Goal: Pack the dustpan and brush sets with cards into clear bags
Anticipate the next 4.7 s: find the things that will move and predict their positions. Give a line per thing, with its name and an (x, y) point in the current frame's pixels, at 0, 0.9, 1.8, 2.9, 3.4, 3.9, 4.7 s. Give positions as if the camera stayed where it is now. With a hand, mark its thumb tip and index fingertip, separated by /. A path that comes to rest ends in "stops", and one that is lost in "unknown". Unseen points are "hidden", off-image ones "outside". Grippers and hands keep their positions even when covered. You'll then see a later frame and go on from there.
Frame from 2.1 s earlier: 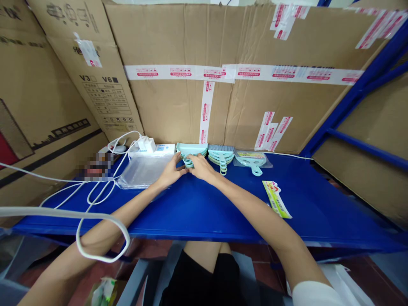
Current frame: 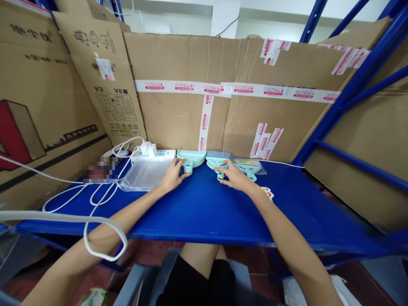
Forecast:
light blue dustpan: (247, 167) (247, 167) (247, 167) (247, 167) (246, 166) (239, 170) (217, 179)
light blue hand brush: (247, 166) (247, 166) (247, 166) (247, 166) (247, 164) (239, 168) (218, 176)
yellow-green label card: (246, 162) (246, 162) hidden hidden (246, 160) (235, 166) (206, 181)
clear plastic bag: (249, 166) (249, 166) (249, 166) (249, 166) (247, 165) (240, 169) (215, 181)
left hand: (188, 173)/(188, 160) (188, 173)/(189, 161) (188, 172)/(188, 160) (186, 172)/(188, 160) (186, 171)/(187, 160) (180, 164)/(183, 157) (192, 186)/(205, 178)
right hand: (222, 181)/(214, 169) (218, 176)/(213, 169) (230, 162)/(238, 160) (220, 169)/(220, 161) (251, 172)/(257, 164) unknown

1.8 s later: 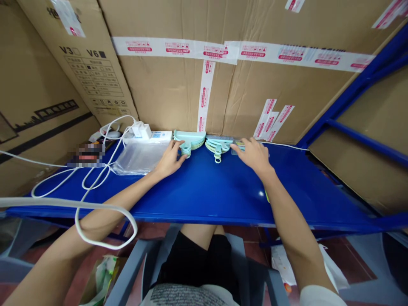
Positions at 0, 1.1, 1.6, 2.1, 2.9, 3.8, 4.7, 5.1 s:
light blue dustpan: (238, 148) (238, 148) (250, 149) (243, 153) (220, 165) (211, 173) (219, 188) (221, 188)
light blue hand brush: (251, 148) (251, 148) (250, 147) (242, 150) (219, 160) (213, 168) (221, 185) (223, 186)
yellow-green label card: hidden hidden (249, 143) (237, 149) (205, 165) (201, 169) (209, 182) (208, 183)
clear plastic bag: (253, 148) (253, 148) (251, 147) (243, 152) (216, 166) (214, 176) (273, 146) (258, 134)
left hand: (186, 155)/(185, 143) (184, 155)/(185, 143) (184, 155)/(185, 143) (176, 147)/(179, 139) (191, 171)/(205, 163) (190, 169)/(201, 165) (197, 183)/(210, 184) (201, 190)/(211, 184)
right hand: (232, 144)/(240, 143) (221, 152)/(221, 143) (254, 155)/(261, 146) unknown

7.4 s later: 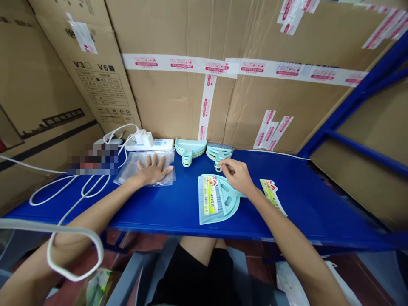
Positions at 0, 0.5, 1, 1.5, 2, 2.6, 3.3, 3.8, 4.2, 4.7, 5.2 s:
yellow-green label card: (210, 196) (210, 196) (210, 196) (210, 196) (210, 196) (210, 196) (209, 196) (215, 172) (276, 189) (274, 198) (261, 189)
left hand: (172, 165)/(165, 156) (158, 153)/(145, 146) (145, 150)/(131, 150) (144, 153)/(132, 150) (147, 155)/(136, 150) (146, 157)/(134, 147) (151, 149)/(149, 143) (160, 149)/(162, 149) stops
right hand: (223, 165)/(219, 166) (223, 167)/(217, 169) (160, 191)/(158, 164) (148, 180)/(158, 164) (137, 177)/(156, 158) (142, 175)/(155, 156) (215, 192)/(207, 174) (217, 167)/(220, 165) (274, 181)/(274, 177) (262, 184)/(267, 176) (231, 199)/(227, 190)

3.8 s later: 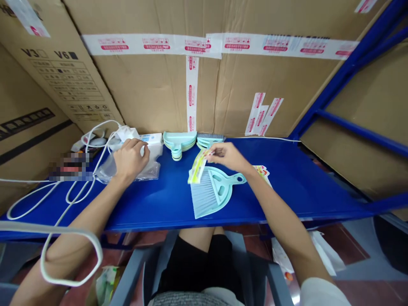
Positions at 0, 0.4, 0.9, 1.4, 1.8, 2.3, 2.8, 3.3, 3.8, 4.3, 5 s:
light blue dustpan: (211, 191) (211, 191) (211, 191) (208, 191) (202, 182) (189, 165) (174, 135) (179, 139) stops
light blue hand brush: (213, 189) (213, 189) (213, 189) (209, 189) (203, 182) (186, 162) (167, 126) (205, 136) (202, 139) (207, 139) (207, 139)
yellow-green label card: (199, 166) (266, 175) (265, 183) (253, 182) stops
left hand: (145, 146)/(148, 146) (146, 146)/(148, 146) (147, 147)/(150, 147) (148, 147)/(151, 147) (149, 147)/(152, 147) (150, 148)/(153, 148) (151, 148)/(154, 148) (152, 148)/(155, 149) (155, 149)/(158, 151) (158, 159)/(167, 143) (167, 156)/(173, 153)
right hand: (206, 159)/(209, 157) (265, 167)/(264, 163) (253, 171)/(259, 163) (223, 189)/(219, 181) (211, 193)/(217, 186) (202, 184)/(205, 178) (172, 139)/(172, 135) (206, 139)/(211, 139) (201, 141)/(205, 139) (166, 170)/(169, 168) (205, 153)/(207, 142)

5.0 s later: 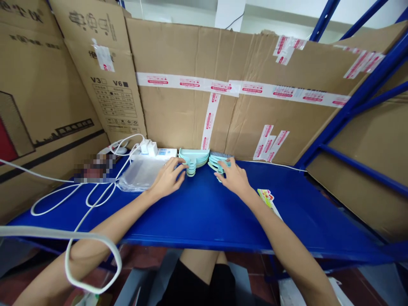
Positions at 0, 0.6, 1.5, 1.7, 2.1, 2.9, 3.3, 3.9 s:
left hand: (184, 171)/(189, 168) (184, 172)/(188, 169) (183, 173)/(188, 169) (184, 174)/(188, 169) (185, 175)/(191, 161) (198, 160)/(195, 150) (194, 168)/(195, 161) (193, 167)/(194, 162)
right hand: (217, 171)/(219, 162) (220, 184)/(213, 170) (224, 168)/(217, 165) (222, 167)/(221, 164) (217, 174)/(216, 170) (215, 175)/(216, 162) (221, 172)/(221, 162) (216, 173)/(212, 170)

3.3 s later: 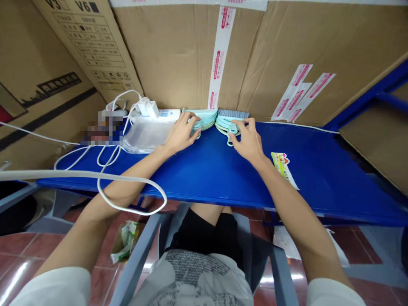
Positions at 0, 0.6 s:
right hand: (231, 134)/(231, 122) (224, 133)/(220, 130)

